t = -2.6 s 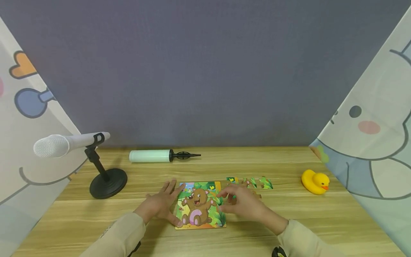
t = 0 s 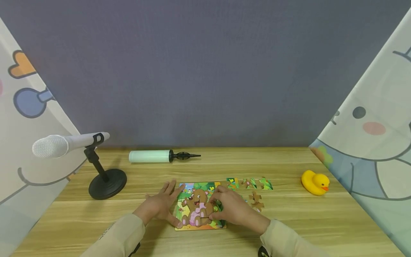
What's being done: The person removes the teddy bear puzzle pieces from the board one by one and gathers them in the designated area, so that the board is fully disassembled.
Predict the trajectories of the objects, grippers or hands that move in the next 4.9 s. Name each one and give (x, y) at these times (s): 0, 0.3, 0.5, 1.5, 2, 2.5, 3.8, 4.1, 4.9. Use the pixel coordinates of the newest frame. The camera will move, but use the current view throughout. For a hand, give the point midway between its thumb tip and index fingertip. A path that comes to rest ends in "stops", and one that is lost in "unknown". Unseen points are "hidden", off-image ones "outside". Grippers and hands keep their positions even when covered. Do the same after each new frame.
puzzle piece with pink belly and brown foot: (205, 211) (211, 207) (219, 206) (261, 199) (275, 202) (276, 203) hidden (276, 203) (276, 203)
right hand: (208, 217) (215, 210) (223, 209) (268, 204) (281, 207) (283, 209) (237, 203) (222, 203) (196, 202)

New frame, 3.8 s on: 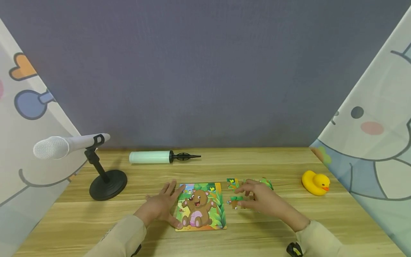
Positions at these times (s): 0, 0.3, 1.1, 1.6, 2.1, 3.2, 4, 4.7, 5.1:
puzzle corner piece with blue sky and greenery: (187, 192) (187, 192) (187, 192) (187, 192) (187, 192) (187, 191) (187, 193) (199, 200) (215, 202)
right hand: (237, 203) (222, 203) (196, 203) (191, 204) (190, 203) (192, 204) (189, 201) (199, 205) (217, 207)

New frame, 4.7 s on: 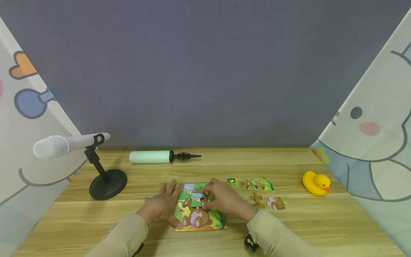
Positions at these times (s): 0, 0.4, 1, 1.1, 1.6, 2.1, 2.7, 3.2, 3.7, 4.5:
puzzle corner piece with blue sky and greenery: (199, 200) (215, 202) (239, 216) (239, 219) stops
right hand: (199, 205) (217, 207) (242, 221) (244, 224) (244, 227) (240, 222) (214, 214) (198, 213) (191, 210) (192, 212)

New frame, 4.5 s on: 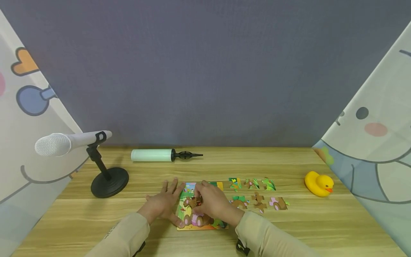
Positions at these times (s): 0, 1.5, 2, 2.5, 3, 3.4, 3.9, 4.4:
puzzle edge piece with brown bear arm: (190, 203) (191, 203) (192, 201) (197, 198) (201, 196) (202, 196) (203, 197) (216, 199)
right hand: (193, 212) (190, 214) (192, 212) (196, 206) (198, 205) (199, 205) (202, 205) (215, 206)

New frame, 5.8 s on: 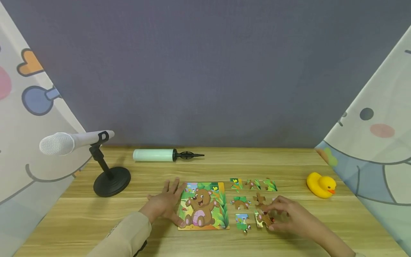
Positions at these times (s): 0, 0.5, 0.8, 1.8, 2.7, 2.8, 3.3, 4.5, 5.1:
yellow puzzle corner piece with bear foot: (186, 220) (186, 220) (186, 220) (186, 220) (186, 220) (186, 220) (186, 220) (195, 215) (198, 214)
right hand: (268, 225) (270, 231) (270, 230) (224, 217) (192, 219) (192, 220) (190, 226) (200, 221) (202, 221)

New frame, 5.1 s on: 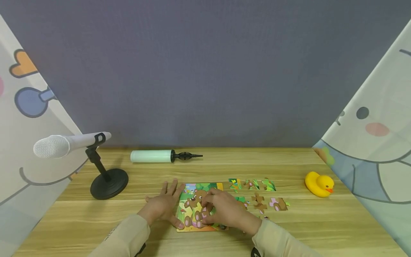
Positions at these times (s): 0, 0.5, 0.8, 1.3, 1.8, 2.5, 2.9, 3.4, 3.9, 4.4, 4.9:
yellow puzzle corner piece with bear foot: (197, 215) (204, 212) (215, 213) (234, 213) (259, 216) (287, 226) stops
right hand: (201, 222) (207, 219) (216, 218) (237, 219) (265, 222) (296, 233) (295, 233) (293, 227) (282, 218) (272, 216) (263, 211)

